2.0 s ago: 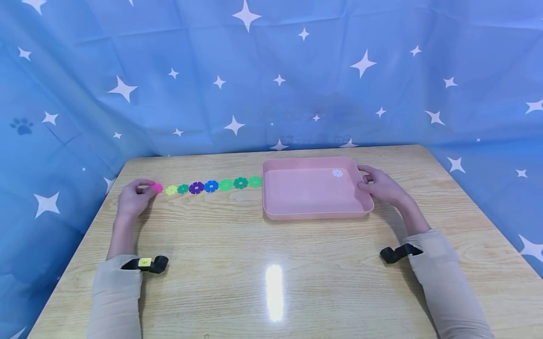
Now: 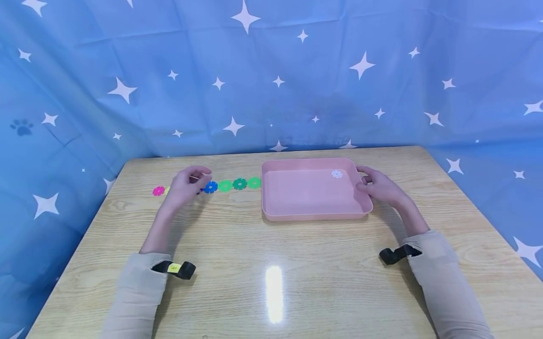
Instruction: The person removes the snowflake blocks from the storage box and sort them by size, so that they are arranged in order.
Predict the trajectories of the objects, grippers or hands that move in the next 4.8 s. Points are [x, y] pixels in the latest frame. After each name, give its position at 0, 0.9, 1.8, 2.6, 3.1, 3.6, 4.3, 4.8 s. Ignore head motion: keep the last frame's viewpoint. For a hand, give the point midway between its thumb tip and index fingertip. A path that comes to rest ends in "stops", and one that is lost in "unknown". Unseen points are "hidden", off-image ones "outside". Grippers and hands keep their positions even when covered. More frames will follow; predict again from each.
white snowflake block: [337, 174] [337, 174] [337, 174] [337, 176] [334, 182] [330, 181] [326, 180] [313, 180]
left hand: [216, 175] [284, 175] [332, 185] [346, 177] [340, 181] [339, 184] [338, 183] [321, 177]

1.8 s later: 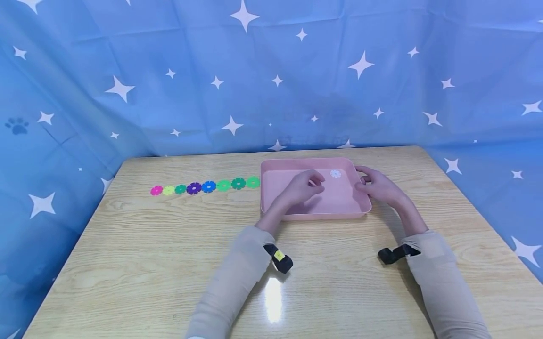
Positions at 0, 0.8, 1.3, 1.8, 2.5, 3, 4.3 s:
white snowflake block: [335, 173] [336, 175] [332, 181] [329, 181] [324, 179] [312, 179] [241, 165]
left hand: [331, 184] [345, 176] [339, 181] [338, 184] [336, 183] [320, 176] [248, 161]

